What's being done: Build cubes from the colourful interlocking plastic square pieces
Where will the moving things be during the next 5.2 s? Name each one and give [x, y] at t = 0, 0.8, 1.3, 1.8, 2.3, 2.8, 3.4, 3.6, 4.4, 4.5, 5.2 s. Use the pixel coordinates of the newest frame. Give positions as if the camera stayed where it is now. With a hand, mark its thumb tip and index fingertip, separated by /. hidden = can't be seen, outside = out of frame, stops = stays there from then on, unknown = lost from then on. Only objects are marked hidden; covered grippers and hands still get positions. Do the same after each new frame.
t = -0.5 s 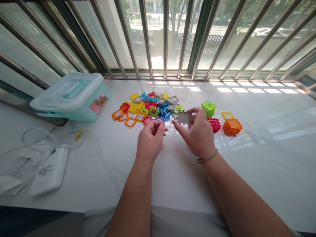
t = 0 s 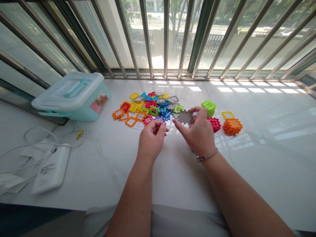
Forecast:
grey solid interlocking square piece: [185, 117] [181, 119] [176, 122] [176, 123] [175, 124] stops
left hand: [166, 123]/[166, 125] [166, 124]/[166, 126] [167, 126]/[168, 126] [167, 126]/[168, 127] [168, 127]/[168, 128] [168, 128]/[168, 129] [168, 129]/[169, 129] [170, 130]/[169, 131] [167, 126]/[166, 127] stops
right hand: [174, 121]/[190, 112] [171, 123]/[186, 114] [167, 126]/[180, 116] [166, 127]/[179, 116] [167, 128]/[178, 117] [168, 128]/[178, 118] [169, 129]/[177, 119] [170, 130]/[176, 119] [165, 130]/[176, 118] stops

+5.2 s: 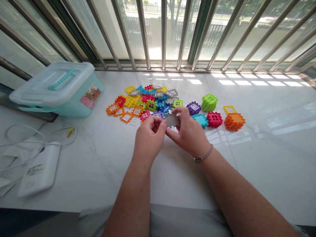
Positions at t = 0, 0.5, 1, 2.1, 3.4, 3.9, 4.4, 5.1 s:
grey solid interlocking square piece: [172, 120] [171, 123] [171, 122] [168, 120] [167, 123] stops
left hand: [165, 122]/[164, 124] [167, 125]/[164, 128] [167, 123]/[164, 123] [164, 119]/[159, 117] [167, 121]/[164, 120] stops
right hand: [163, 127]/[173, 113] [166, 128]/[172, 115] [167, 127]/[170, 120] [165, 128]/[169, 110] [163, 131]/[167, 115] stops

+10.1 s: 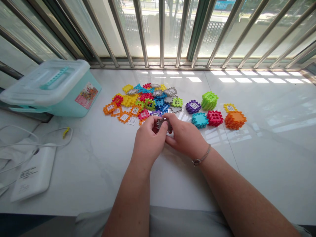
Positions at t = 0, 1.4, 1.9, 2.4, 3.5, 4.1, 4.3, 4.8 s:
right hand: [163, 132]/[163, 119] [164, 132]/[163, 120] [164, 133]/[163, 120] [165, 133]/[163, 121] [165, 132]/[163, 120] [165, 134]/[162, 121] [164, 133]/[162, 121] [163, 128]/[170, 111]

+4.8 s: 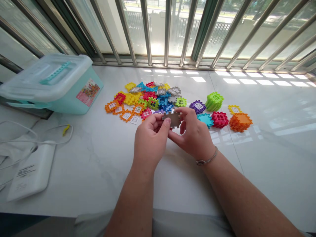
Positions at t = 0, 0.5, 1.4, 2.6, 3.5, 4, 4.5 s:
grey solid interlocking square piece: [172, 120] [173, 122] [287, 136] [239, 147] stops
left hand: [171, 118]/[167, 117] [169, 111]/[169, 122] [162, 108]/[152, 133] [174, 139]/[166, 153] outside unknown
right hand: [168, 128]/[175, 111] [168, 128]/[175, 113] [274, 148]/[311, 122] [230, 208]/[235, 221] [228, 208]/[230, 217] [229, 210]/[231, 219] [228, 208]/[231, 221]

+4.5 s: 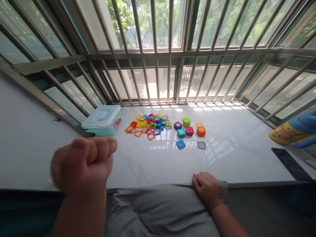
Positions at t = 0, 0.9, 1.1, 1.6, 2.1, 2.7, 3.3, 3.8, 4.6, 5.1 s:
purple square piece with white window: [157, 132] [157, 132] [157, 132] [158, 133] [158, 134] [161, 126] [156, 125] [157, 124] [157, 124] [161, 122]
right hand: [194, 176]/[198, 184] [167, 142]/[169, 145] [158, 133]/[156, 131] [156, 136]/[157, 135] [157, 136]/[159, 132] [160, 127]/[159, 126] [160, 127]/[157, 124] [156, 129]/[156, 125] [158, 129]/[156, 126] [162, 125]/[162, 124]

